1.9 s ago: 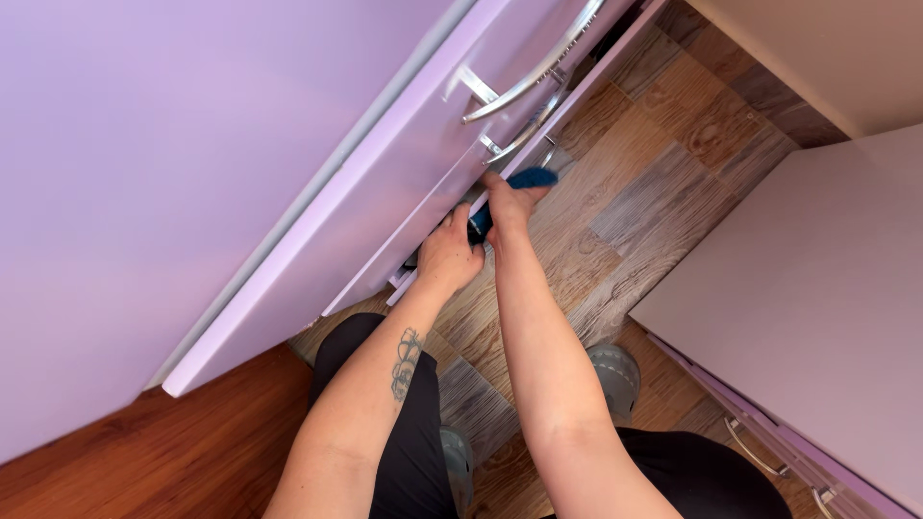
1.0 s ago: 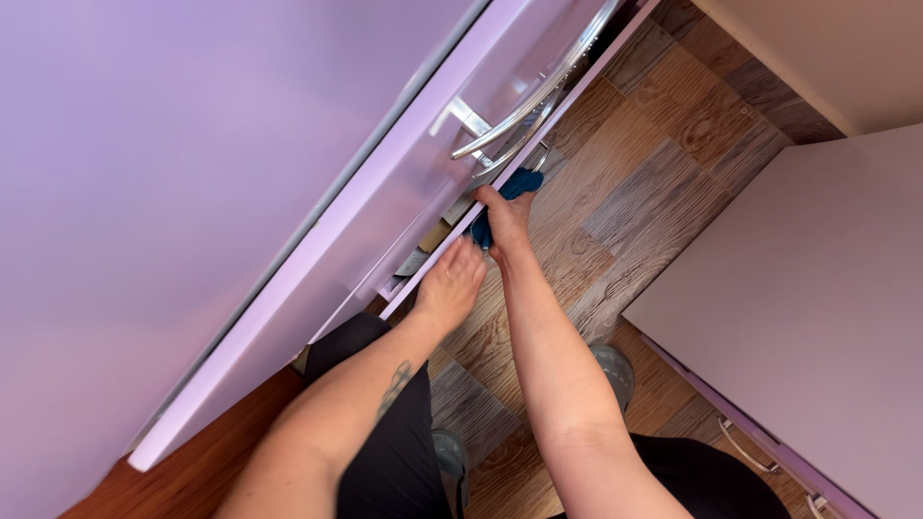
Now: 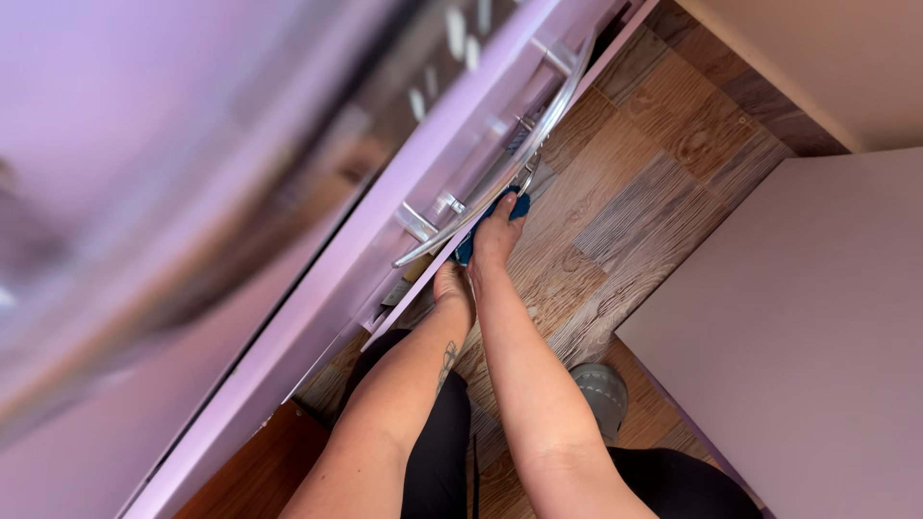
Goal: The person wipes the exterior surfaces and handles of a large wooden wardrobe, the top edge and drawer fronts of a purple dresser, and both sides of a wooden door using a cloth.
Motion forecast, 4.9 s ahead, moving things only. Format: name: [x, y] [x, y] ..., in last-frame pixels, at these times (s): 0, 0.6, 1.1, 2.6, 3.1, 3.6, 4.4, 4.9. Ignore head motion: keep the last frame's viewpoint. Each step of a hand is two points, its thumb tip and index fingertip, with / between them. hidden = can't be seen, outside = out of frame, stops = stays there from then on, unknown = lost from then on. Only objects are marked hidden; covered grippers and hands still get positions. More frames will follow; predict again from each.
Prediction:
blue cleaning cloth: [490, 221] [492, 227] [491, 220] [501, 249] [432, 288] [460, 253] [560, 237] [581, 83]
left hand: [467, 297]/[467, 279] [463, 301]/[465, 296] [456, 290]/[448, 252] [413, 314]/[412, 271] [409, 318]/[412, 269] [415, 305]/[417, 260] [501, 262]/[491, 211] [514, 220]/[511, 152]
right hand: [512, 197]/[509, 193] [511, 198]/[513, 199] [511, 195]/[513, 192] [523, 231]/[503, 226] [394, 307]/[398, 291] [458, 257]/[442, 246] [608, 233]/[571, 205] [581, 86]/[611, 66]

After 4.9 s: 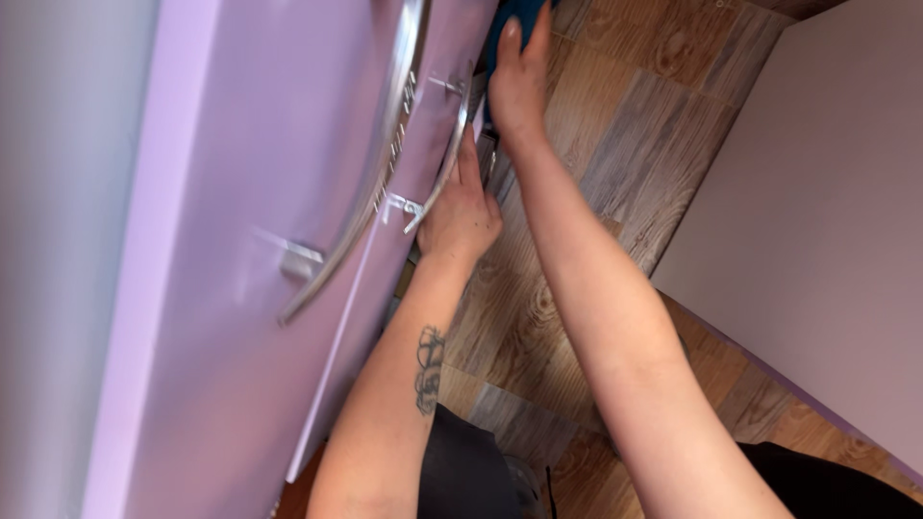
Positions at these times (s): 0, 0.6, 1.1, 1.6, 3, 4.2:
blue cleaning cloth: [512, 22] [541, 29] [516, 121] [653, 126] [651, 177] hidden
left hand: [488, 197]/[458, 124] [503, 207]/[462, 136] [512, 203]/[462, 119] [515, 207]/[475, 125] [568, 194]/[637, 184] unknown
right hand: [511, 24]/outside outside [524, 88]/[514, 110] [764, 79]/[651, 67] [628, 321]/[624, 230] unknown

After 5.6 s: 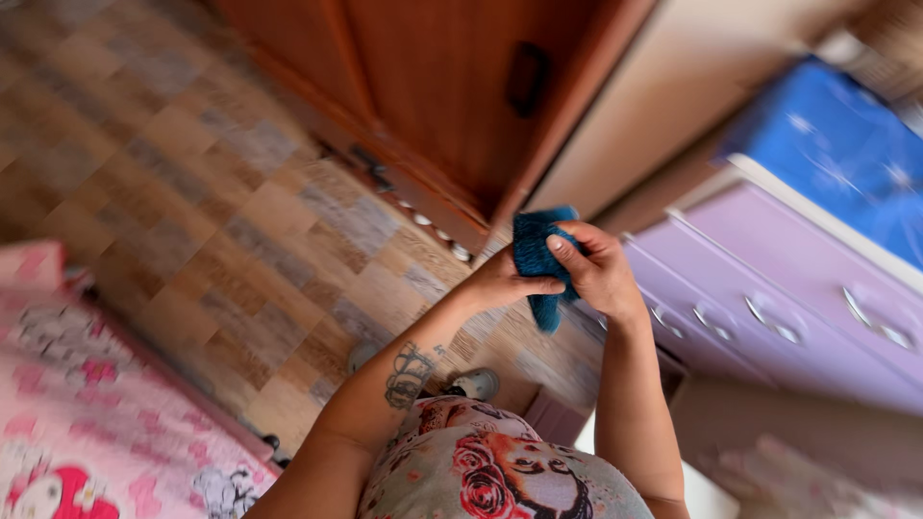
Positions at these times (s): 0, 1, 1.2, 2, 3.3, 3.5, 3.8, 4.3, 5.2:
blue cleaning cloth: [541, 259] [59, 259] [29, 243] outside outside outside outside outside hidden
left hand: [558, 287]/[561, 254] outside/[42, 232] outside outside outside outside outside outside outside
right hand: [553, 241]/[545, 236] [65, 218]/[71, 201] [49, 215]/[59, 222] outside outside outside outside outside unknown

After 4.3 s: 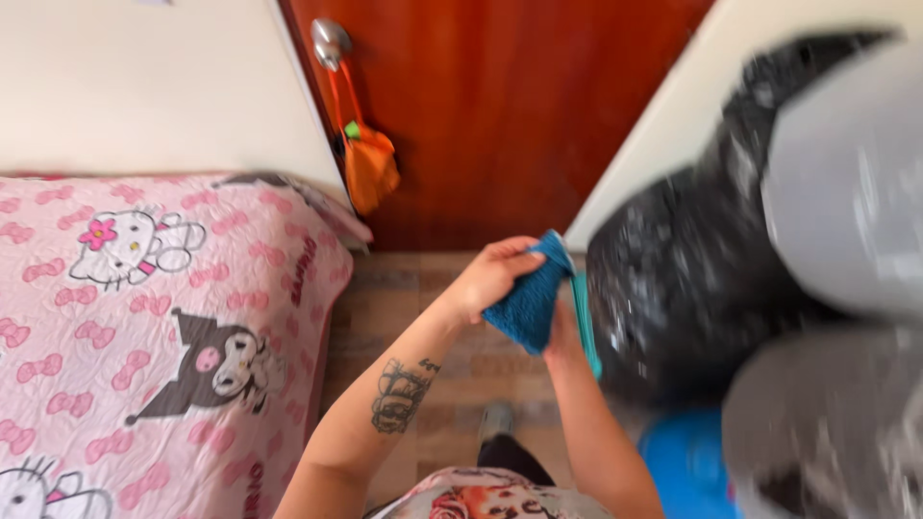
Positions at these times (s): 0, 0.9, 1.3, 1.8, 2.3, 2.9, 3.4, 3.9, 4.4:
blue cleaning cloth: [531, 297] outside outside outside outside outside outside outside outside
left hand: [538, 253]/[552, 253] [342, 57]/[321, 48] [346, 43]/[322, 50] [344, 43]/[322, 45] [343, 50]/[324, 50] [342, 48]/[323, 50] [343, 44]/[321, 47] [345, 53]/[324, 51] [345, 43]/[323, 46]
right hand: [550, 271]/[534, 268] outside outside outside [305, 0]/outside outside outside [318, 10]/outside outside

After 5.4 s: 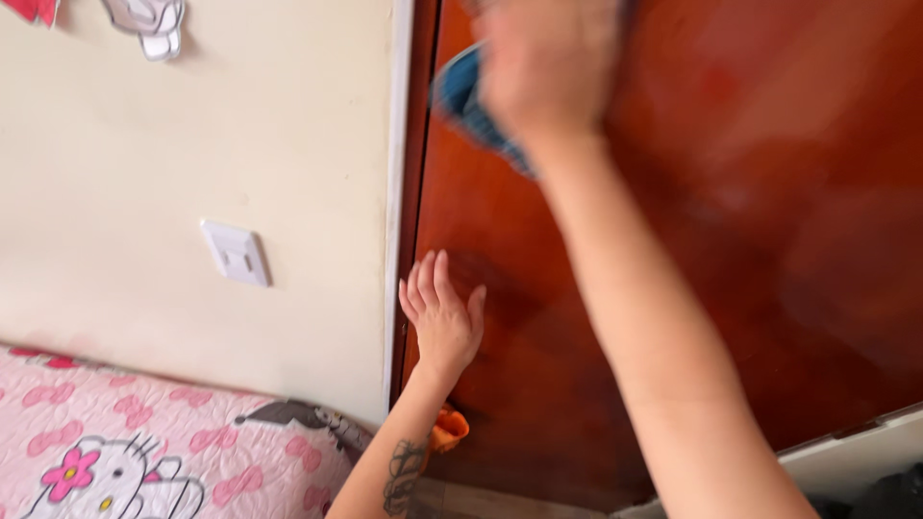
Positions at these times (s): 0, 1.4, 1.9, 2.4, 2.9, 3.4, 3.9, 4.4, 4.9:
blue cleaning cloth: [476, 98] outside outside outside outside outside [676, 202] [568, 307] [499, 404]
reddish-brown wooden door: [671, 223] [671, 223] [671, 223] [671, 223] [671, 223] [671, 223] [671, 223] [671, 223] [572, 321]
left hand: [480, 292]/[439, 257] [600, 112]/[556, 8] [777, 229]/[783, 134] [820, 308]/[870, 242] [793, 310]/[856, 257] [780, 314]/[815, 273] [640, 262]/[650, 230] [501, 333]/[485, 302] [446, 363]/[414, 352]
right hand: [471, 30]/[461, 4] outside outside outside outside outside [638, 235]/[650, 203] [570, 330]/[551, 315] [514, 382]/[507, 359]

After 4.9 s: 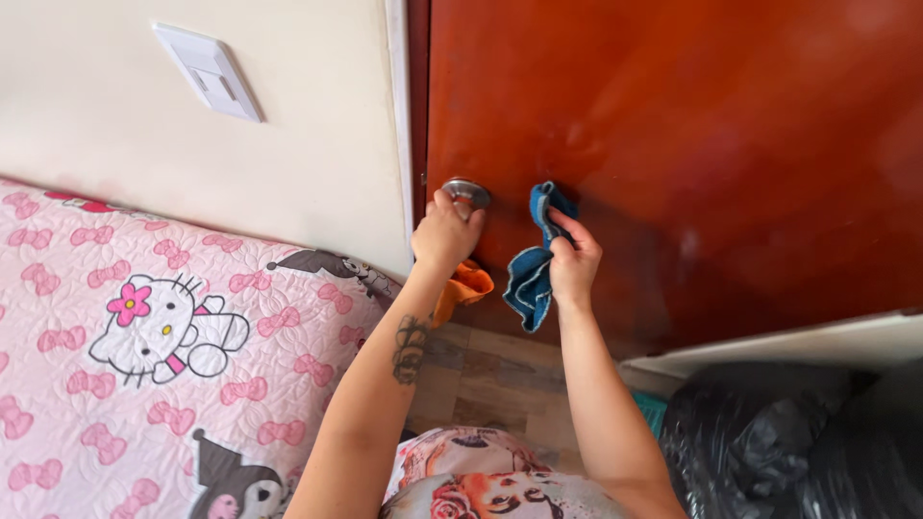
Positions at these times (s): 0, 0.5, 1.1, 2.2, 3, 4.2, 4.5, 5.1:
blue cleaning cloth: [538, 259] [518, 270] [518, 315] outside outside outside outside outside
reddish-brown wooden door: [656, 159] [588, 168] [586, 186] outside outside outside outside outside
left hand: [481, 212]/[446, 199] [478, 207]/[474, 218] [466, 248]/[477, 254] [397, 388]/[398, 359] [430, 461]/[504, 405] outside outside outside
right hand: [557, 237]/[552, 211] [528, 258]/[524, 236] [525, 300]/[524, 279] [533, 489]/[527, 462] outside outside outside outside

